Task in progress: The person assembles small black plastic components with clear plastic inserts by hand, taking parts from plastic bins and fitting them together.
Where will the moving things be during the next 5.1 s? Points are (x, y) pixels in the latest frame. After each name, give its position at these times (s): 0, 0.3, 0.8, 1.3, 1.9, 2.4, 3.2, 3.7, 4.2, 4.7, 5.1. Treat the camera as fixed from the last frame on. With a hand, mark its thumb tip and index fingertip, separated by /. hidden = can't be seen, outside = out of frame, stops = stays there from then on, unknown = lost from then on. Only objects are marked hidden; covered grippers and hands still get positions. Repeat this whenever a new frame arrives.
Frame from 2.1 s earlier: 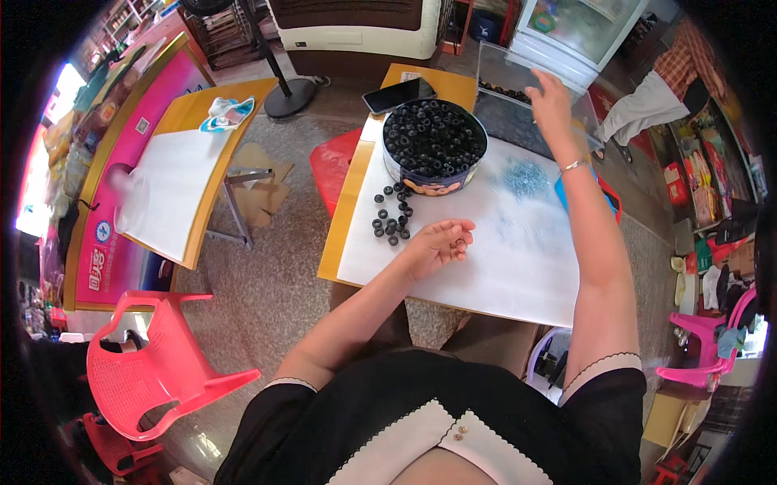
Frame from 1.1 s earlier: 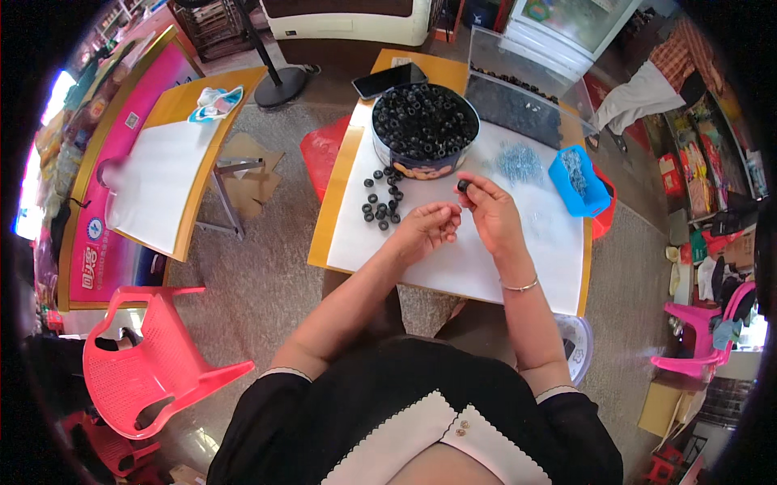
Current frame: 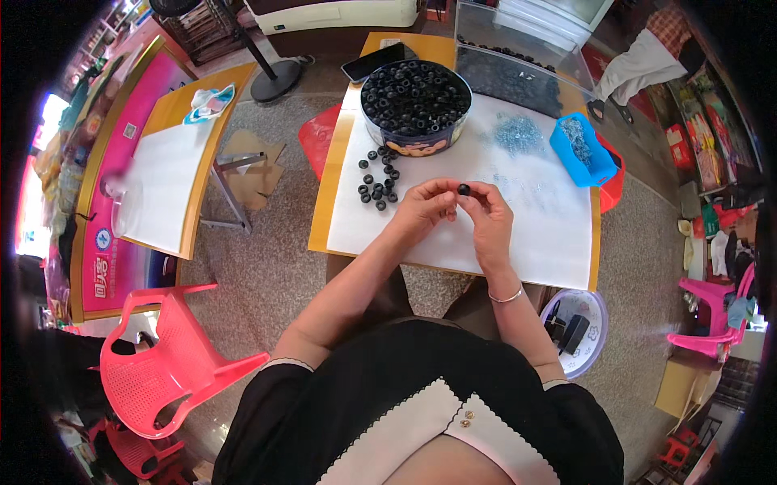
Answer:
black plastic ring: (464, 189) (452, 191) (436, 181) (437, 184) (448, 189) (448, 190) (449, 187) (457, 187) (456, 186) (455, 185) (449, 183)
tiny clear plastic insert: hidden hidden hidden hidden (510, 193) (452, 189) hidden hidden hidden hidden hidden
left hand: (447, 188)/(455, 187) (441, 186)/(452, 189) (430, 180)/(441, 182) (430, 182)/(442, 177) (438, 185)/(451, 183) (438, 188)/(449, 184) (442, 186)/(453, 181) (448, 187)/(458, 183) (447, 186)/(457, 181) (448, 184)/(458, 181) (440, 181)/(452, 178)
right hand: (463, 201)/(465, 186) (461, 205)/(463, 187) (468, 203)/(471, 189) (531, 212)/(532, 206) (511, 201)/(512, 196) (458, 195)/(459, 188) (474, 132)/(471, 125) (448, 112)/(446, 115) (448, 112)/(447, 112) (435, 106)/(436, 104) (470, 145)/(462, 136)

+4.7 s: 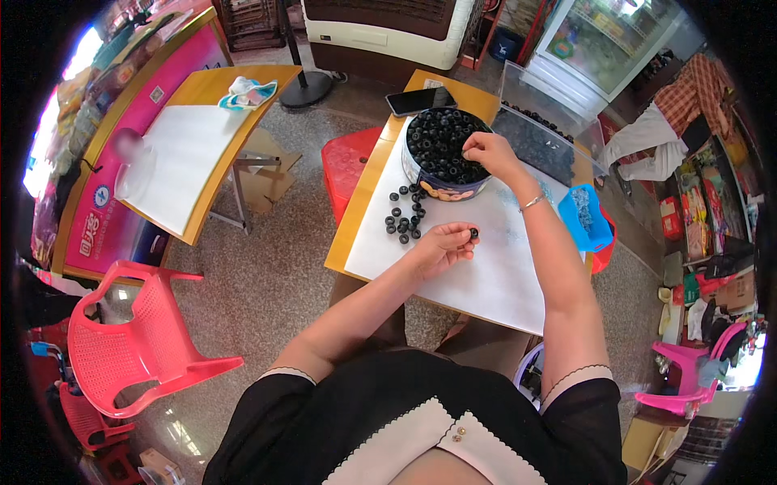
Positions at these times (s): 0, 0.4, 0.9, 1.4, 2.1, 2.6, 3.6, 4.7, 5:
small black plastic plug: hidden (489, 197) (483, 223) (489, 237) (480, 240) hidden hidden hidden hidden
small black plastic plug: hidden (489, 203) (480, 233) stops
left hand: (468, 231)/(476, 230) (461, 227)/(471, 226) (457, 225)/(465, 224) (461, 229)/(470, 229) (465, 236)/(472, 230) (469, 242)/(476, 235) (468, 238)/(469, 214) (460, 238)/(462, 217) (455, 228)/(460, 213)
right hand: (468, 157)/(468, 155) (496, 201)/(490, 190) (486, 229)/(487, 221) (495, 239)/(492, 229) (484, 246)/(484, 238) (482, 252)/(485, 243) (474, 248)/(472, 233) (463, 242)/(460, 232) (466, 245)/(468, 228)

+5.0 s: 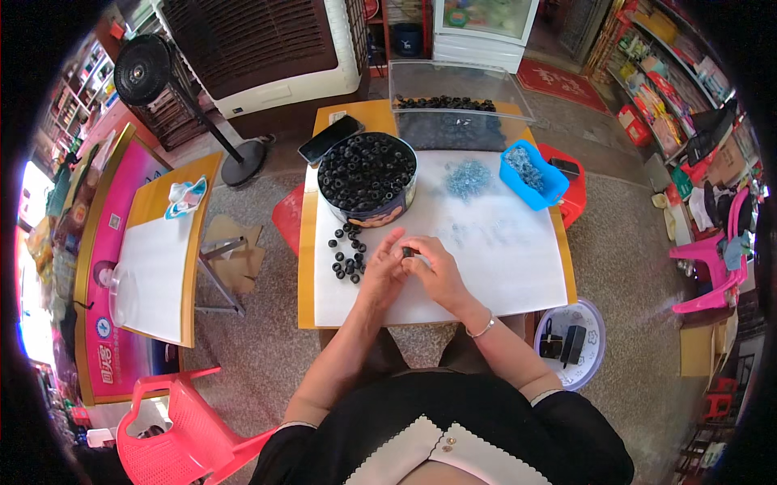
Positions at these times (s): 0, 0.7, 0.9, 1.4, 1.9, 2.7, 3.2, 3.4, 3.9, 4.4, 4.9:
black plastic ring: hidden hidden hidden hidden (412, 234) (415, 251) (405, 248) (407, 249) stops
left hand: (397, 249)/(401, 230) (402, 247)/(417, 237) (403, 246)/(419, 236) (404, 244)/(418, 235) (398, 243)/(408, 241) (404, 249)/(417, 247) (398, 249)/(405, 243) (401, 249)/(408, 242) stops
right hand: (411, 261)/(406, 245) (421, 108)/(421, 94) (391, 178)/(394, 174) (391, 193)/(389, 187) (420, 240)/(413, 229) (422, 260)/(419, 244) (479, 246)/(479, 240) (464, 246)/(466, 244) (468, 244)/(471, 242) (496, 245)/(495, 239) (491, 243)/(493, 242)

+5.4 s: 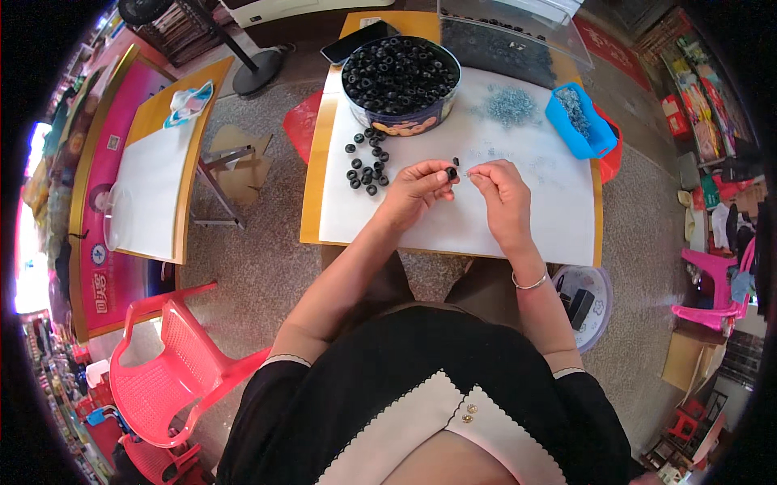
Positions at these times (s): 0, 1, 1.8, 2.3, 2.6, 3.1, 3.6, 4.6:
left hand: (443, 174)/(451, 167) (431, 165)/(442, 161) (433, 165)/(440, 158) (440, 170)/(445, 162) (442, 169)/(448, 162) (443, 170)/(448, 163) (443, 171)/(448, 164) (446, 177)/(440, 145)
right hand: (476, 179)/(476, 174) (477, 162)/(480, 164) (459, 160)/(453, 156) (456, 169)/(458, 165) (458, 175)/(458, 168) (459, 174)/(461, 168) (459, 175)/(460, 168) (457, 183)/(447, 172)

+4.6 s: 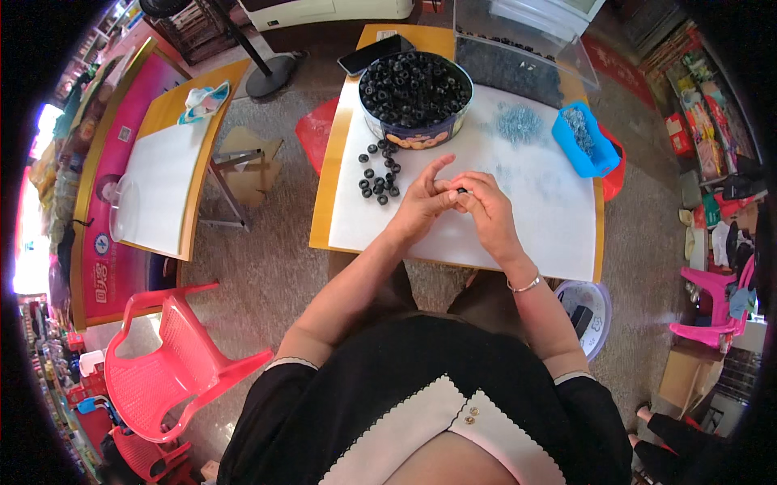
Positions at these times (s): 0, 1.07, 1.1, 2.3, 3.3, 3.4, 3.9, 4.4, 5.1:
black plastic ring: (461, 190) (518, 35) (518, 29) hidden hidden hidden hidden hidden hidden
black plastic ring: hidden hidden hidden (457, 172) (444, 180) (437, 177) (441, 180) (468, 200) (452, 196)
left hand: (456, 191)/(451, 159) (462, 193)/(471, 175) (464, 193)/(474, 176) (443, 175)/(455, 171) (434, 176)/(448, 182) (429, 174)/(443, 180) (433, 179)/(440, 174) (467, 205)/(466, 202) (450, 200)/(451, 192)
right hand: (466, 197)/(457, 186) (511, 46)/(512, 33) (514, 32)/(517, 22) (461, 181)/(461, 169) (477, 202)/(477, 190) (495, 205)/(494, 195) (533, 213)/(536, 208) (505, 195)/(510, 190) (509, 202)/(514, 197)

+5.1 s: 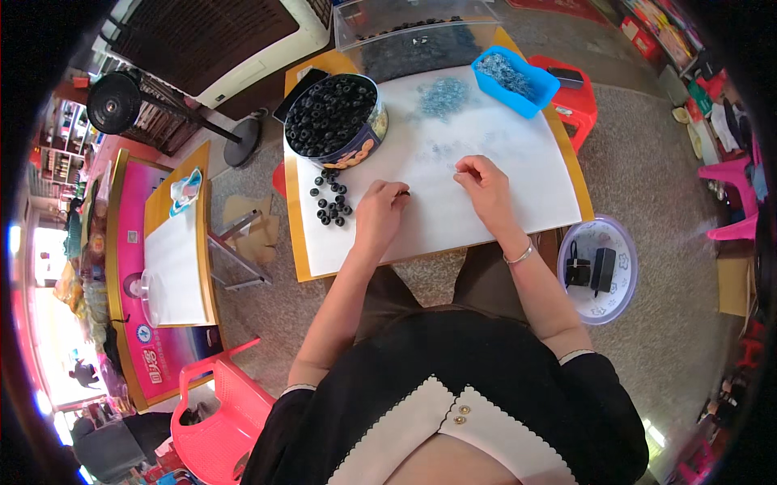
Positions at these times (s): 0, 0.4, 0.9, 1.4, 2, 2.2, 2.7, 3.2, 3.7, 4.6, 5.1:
black plastic ring: (406, 193) (407, 191) (421, 195) (418, 200) (408, 163) (418, 164) (419, 164) (418, 162) (384, 156) (386, 158) (400, 166)
small black plastic plug: hidden hidden hidden hidden hidden hidden hidden hidden (384, 125) (433, 189) (432, 177)
tiny clear plastic insert: hidden (455, 172) (426, 194) hidden hidden hidden hidden hidden hidden hidden hidden
left hand: (404, 197)/(403, 189) (407, 197)/(403, 186) (411, 197)/(420, 187) (414, 202)/(424, 192) (402, 165)/(410, 157) (411, 166)/(419, 159) (413, 165)/(421, 160) (412, 163)/(419, 159) (379, 161)/(387, 152) (379, 161)/(386, 155) (393, 168)/(401, 161)
right hand: (460, 176)/(463, 168) (459, 175)/(460, 170) (434, 198)/(435, 191) (430, 204)/(427, 199) (382, 107)/(381, 104) (363, 106)/(364, 106) (380, 118)/(379, 117) (373, 115)/(375, 112) (389, 127)/(384, 127) (447, 188)/(441, 180) (437, 180)/(437, 176)

